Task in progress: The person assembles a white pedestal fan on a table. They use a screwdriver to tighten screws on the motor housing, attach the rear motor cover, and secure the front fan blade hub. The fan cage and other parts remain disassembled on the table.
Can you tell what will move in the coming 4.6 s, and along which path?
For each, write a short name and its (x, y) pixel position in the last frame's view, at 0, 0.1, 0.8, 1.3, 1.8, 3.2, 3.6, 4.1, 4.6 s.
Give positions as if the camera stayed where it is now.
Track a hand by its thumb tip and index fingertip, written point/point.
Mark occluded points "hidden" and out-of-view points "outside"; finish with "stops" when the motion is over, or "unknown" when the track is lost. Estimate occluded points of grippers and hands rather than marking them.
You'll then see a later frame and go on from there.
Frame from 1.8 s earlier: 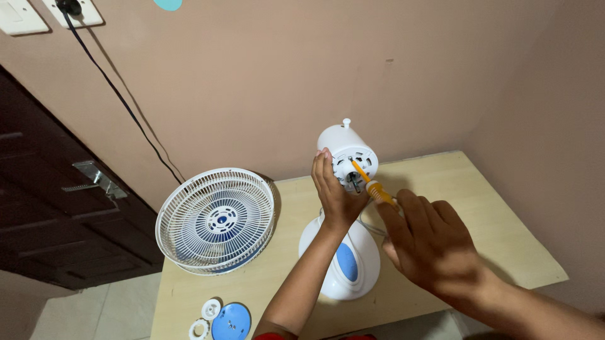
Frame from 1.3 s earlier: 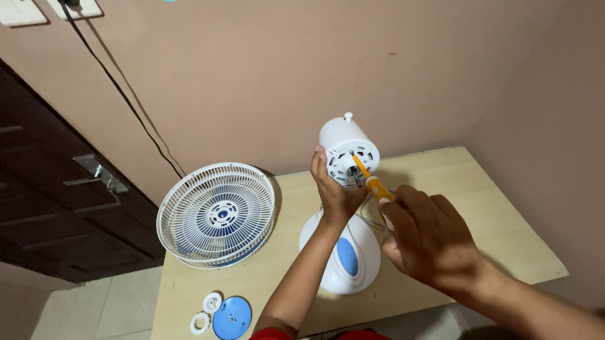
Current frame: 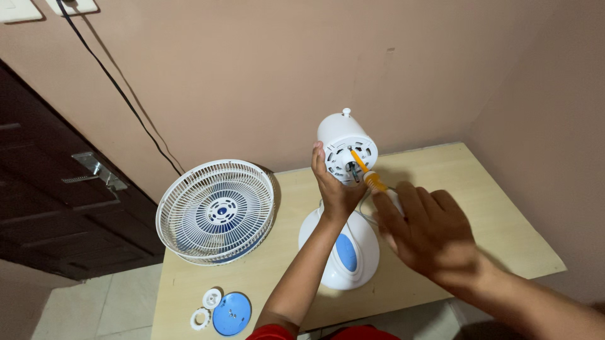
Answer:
right hand: (385, 214)/(383, 189) (378, 212)/(386, 186) (391, 226)/(381, 192) (391, 217)/(383, 191) (391, 217)/(383, 187) (376, 211)/(385, 183) (387, 215)/(389, 190) (382, 214)/(392, 185) (393, 216)/(391, 182)

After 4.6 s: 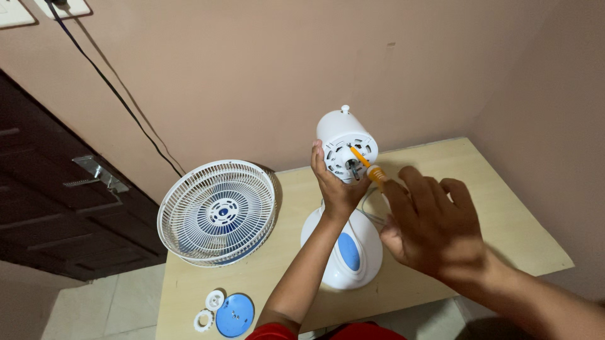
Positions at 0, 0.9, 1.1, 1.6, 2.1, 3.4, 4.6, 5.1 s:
orange and white screwdriver: (374, 172) (374, 174) (375, 173) (370, 177) (368, 179) (375, 181) (448, 193) (426, 196)
right hand: (395, 215)/(393, 181) (389, 204)/(393, 188) (387, 213)/(394, 187) (372, 217)/(394, 193) (362, 215)/(398, 214) (378, 214)/(402, 212) (482, 213)/(457, 217) (454, 212)/(431, 218)

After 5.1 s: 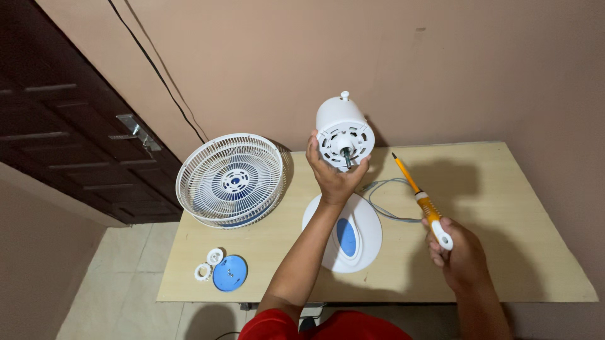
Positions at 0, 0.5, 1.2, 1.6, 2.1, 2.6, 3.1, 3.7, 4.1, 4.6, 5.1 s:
orange and white screwdriver: (423, 198) (419, 203) (385, 225) (356, 242) (329, 247) (306, 253) (310, 262) (350, 262) (370, 260) (388, 240) (387, 217)
small metal screw: hidden hidden hidden hidden hidden hidden (260, 233) (300, 223) (330, 211) (365, 179) (366, 161)
left hand: (365, 158)/(315, 139) (366, 158)/(312, 136) (325, 207)/(280, 198) (259, 253)/(244, 246) (211, 280)/(204, 275) (214, 272)/(211, 275) (252, 236)/(257, 232) (291, 218)/(297, 216) (321, 207)/(328, 206) (358, 182)/(368, 182) (360, 163)/(370, 161)
right hand: (447, 220)/(424, 222) (446, 220)/(423, 224) (412, 237)/(395, 246) (381, 249)/(370, 259) (350, 254)/(342, 263) (325, 259)/(317, 269) (334, 277)/(323, 276) (367, 285)/(363, 277) (383, 288)/(380, 279) (390, 278)/(405, 262) (384, 253)/(404, 237)

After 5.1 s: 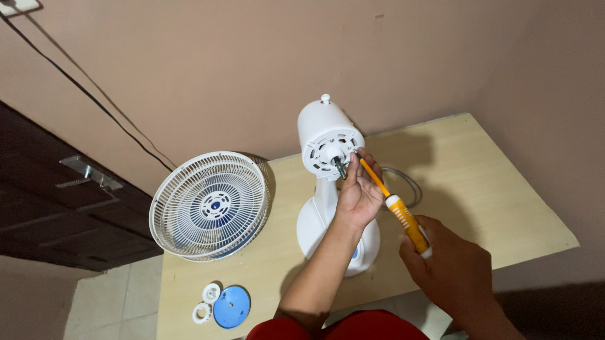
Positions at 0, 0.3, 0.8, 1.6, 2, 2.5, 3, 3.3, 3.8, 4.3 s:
orange and white screwdriver: (394, 203) (391, 200) (386, 196) (383, 195) (382, 196) (385, 192) (383, 191) (381, 190) (380, 192) (372, 195)
left hand: (351, 156)/(360, 152) (349, 156)/(359, 150) (347, 156)/(357, 149) (368, 192)/(388, 181) (371, 192)/(379, 190) (380, 207)/(399, 186) (381, 202)/(384, 193) (378, 200)/(393, 185) (378, 204)/(390, 190) (363, 202)/(386, 198)
right hand: (402, 239)/(415, 219) (396, 234)/(412, 216) (392, 231)/(409, 211) (414, 212)/(392, 231) (395, 249)/(425, 212) (411, 235)/(418, 224) (403, 250)/(421, 219) (406, 244)/(424, 217) (411, 234)/(412, 246) (391, 253)/(401, 225)

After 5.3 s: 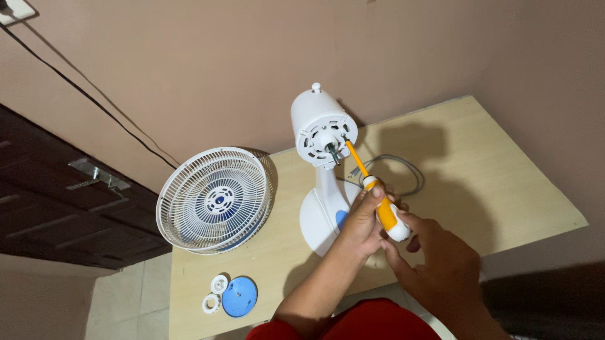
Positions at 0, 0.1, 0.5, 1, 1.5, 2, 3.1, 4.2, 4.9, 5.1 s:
left hand: (376, 191)/(382, 194) (372, 189)/(383, 194) (364, 193)/(399, 169) (367, 188)/(385, 177) (357, 180)/(388, 175) (367, 191)/(395, 164) (361, 184)/(396, 163) (368, 175)/(388, 176) (370, 186)/(389, 167) (375, 184)/(389, 171)
right hand: (388, 248)/(405, 212) (391, 243)/(404, 213) (396, 228)/(414, 236) (400, 228)/(415, 212) (384, 242)/(403, 214) (401, 223)/(412, 239) (390, 225)/(407, 236) (383, 232)/(409, 218) (404, 210)/(405, 229) (394, 222)/(417, 199)

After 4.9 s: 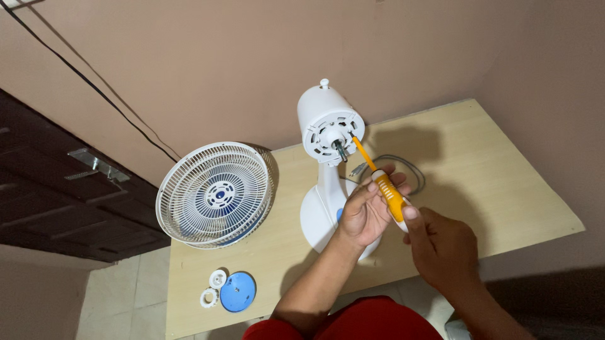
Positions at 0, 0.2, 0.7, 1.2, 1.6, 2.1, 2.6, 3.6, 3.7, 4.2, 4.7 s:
orange and white screwdriver: (380, 178) (383, 178) (379, 175) (376, 175) (382, 197) (349, 229) (333, 252) (327, 255) (326, 254) (353, 237) (366, 234)
small metal screw: hidden hidden hidden hidden hidden hidden hidden hidden (277, 241) (300, 220) (313, 210)
left hand: (373, 185)/(392, 167) (378, 183)/(393, 171) (375, 176)/(386, 173) (378, 174)/(378, 177) (383, 204)/(391, 199) (314, 253)/(313, 246) (238, 288)/(229, 285) (252, 258)/(253, 254) (266, 246)/(268, 241) (293, 221)/(296, 217) (306, 213)/(309, 208)
right hand: (407, 210)/(407, 229) (397, 222)/(420, 200) (388, 222)/(419, 212) (381, 216)/(403, 203) (404, 228)/(418, 212) (380, 230)/(373, 238) (359, 251)/(351, 263) (355, 255)/(349, 259) (355, 256)/(347, 255) (382, 242)/(371, 241) (395, 242)/(383, 239)

